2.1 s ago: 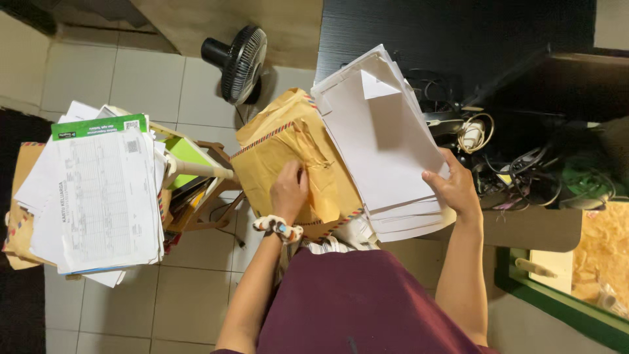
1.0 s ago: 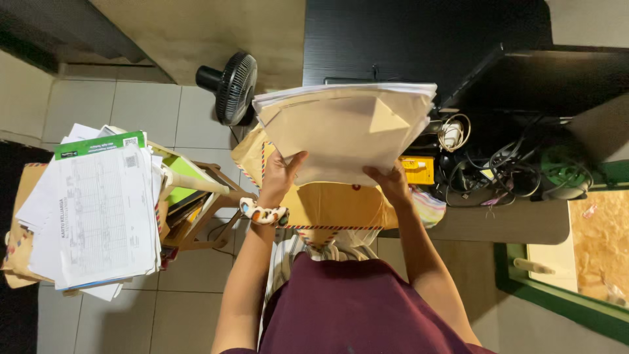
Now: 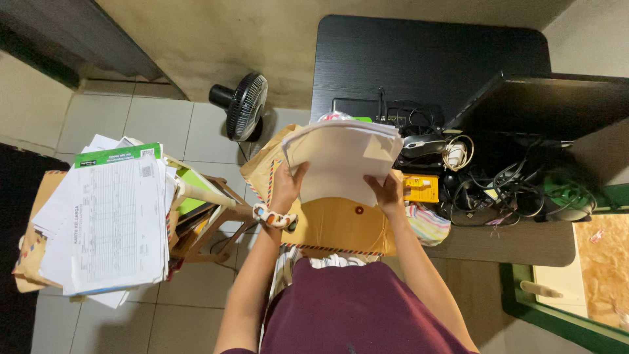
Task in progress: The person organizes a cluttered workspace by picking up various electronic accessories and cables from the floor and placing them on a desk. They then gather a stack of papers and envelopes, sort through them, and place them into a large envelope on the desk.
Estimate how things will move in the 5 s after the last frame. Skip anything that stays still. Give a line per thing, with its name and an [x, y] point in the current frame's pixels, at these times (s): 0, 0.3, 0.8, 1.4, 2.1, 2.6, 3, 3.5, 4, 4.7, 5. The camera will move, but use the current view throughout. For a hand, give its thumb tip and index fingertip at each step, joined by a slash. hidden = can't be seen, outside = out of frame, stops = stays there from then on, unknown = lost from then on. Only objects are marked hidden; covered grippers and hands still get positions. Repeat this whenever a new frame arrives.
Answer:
stack of white papers: [340, 162] [329, 184] [330, 205] [336, 181] [334, 202] [338, 193] [338, 197] [342, 177] [337, 164] [351, 167] [401, 152]
yellow striped-edge envelope with QR code: [336, 222] [336, 222] [336, 222] [336, 222] [336, 222] [336, 222] [336, 222] [336, 222] [336, 222] [320, 172] [329, 169]
left hand: [309, 164]/[306, 155] [296, 172]/[296, 163] [305, 206]/[300, 194] [302, 170]/[303, 159] [304, 208]/[306, 195] [308, 230]/[302, 204] [304, 231]/[300, 203] [315, 207]/[303, 186] [346, 203]/[335, 184] [338, 192]/[337, 186] [378, 177]/[360, 166]
right hand: [365, 177]/[369, 168] [355, 186]/[361, 167] [352, 198]/[363, 185] [402, 192]/[375, 182] [367, 221]/[369, 210] [369, 224]/[365, 213] [371, 231]/[378, 206] [373, 214]/[381, 188] [347, 210]/[357, 187] [377, 204]/[382, 189] [413, 201]/[426, 190]

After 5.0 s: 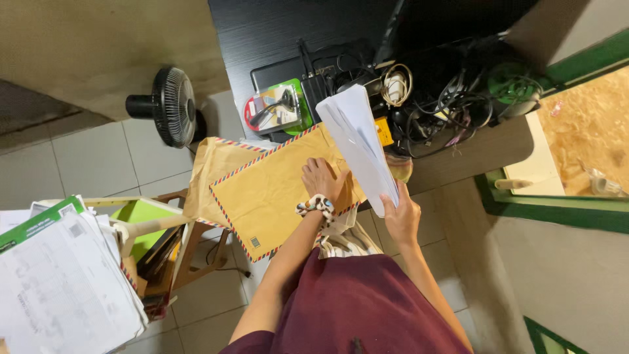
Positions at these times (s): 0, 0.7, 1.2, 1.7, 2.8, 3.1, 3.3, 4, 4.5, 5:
stack of white papers: [361, 148] [357, 166] [356, 190] [345, 200] [340, 210] [340, 210] [338, 211] [338, 204] [341, 207] [340, 200]
yellow striped-edge envelope with QR code: [287, 193] [281, 196] [263, 209] [248, 212] [233, 204] [236, 199] [233, 201] [263, 201] [279, 200] [276, 199]
left hand: [345, 173]/[325, 167] [320, 175]/[318, 171] [290, 190]/[290, 185] [287, 190]/[287, 188] [282, 197]/[281, 194] [282, 197]/[281, 194] [281, 196]/[279, 194] [299, 196]/[298, 192] [320, 202]/[320, 200] [319, 202]/[318, 198]
right hand: [384, 195]/[394, 181] [394, 201]/[397, 182] [409, 214]/[398, 194] [399, 212]/[385, 194] [377, 200]/[392, 164] [387, 202]/[394, 195] [373, 219]/[377, 208] [360, 201]/[367, 185] [340, 204]/[354, 185] [341, 204]/[348, 184]

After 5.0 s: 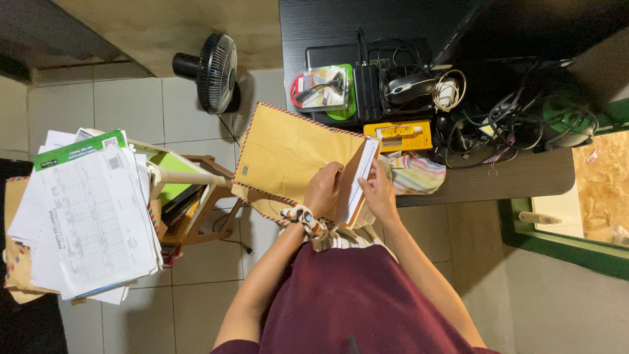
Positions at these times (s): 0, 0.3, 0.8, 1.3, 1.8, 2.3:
stack of white papers: [362, 177] [374, 154] [374, 146] [345, 181] stops
yellow striped-edge envelope with QR code: [300, 163] [296, 160] [304, 162] [289, 167] [280, 179] [280, 179]
worn brown striped-edge envelope: [263, 202] [263, 202] [263, 202] [231, 223] [122, 262] outside
left hand: [340, 175]/[340, 170] [346, 172]/[346, 166] [282, 187]/[283, 180] [262, 222]/[236, 230] [242, 228]/[236, 233] [197, 243]/[197, 249]
right hand: [361, 182]/[371, 164] [347, 193]/[371, 163] [355, 171]/[363, 170] [318, 190]/[321, 177] [279, 216]/[266, 196] [285, 211]/[276, 192]

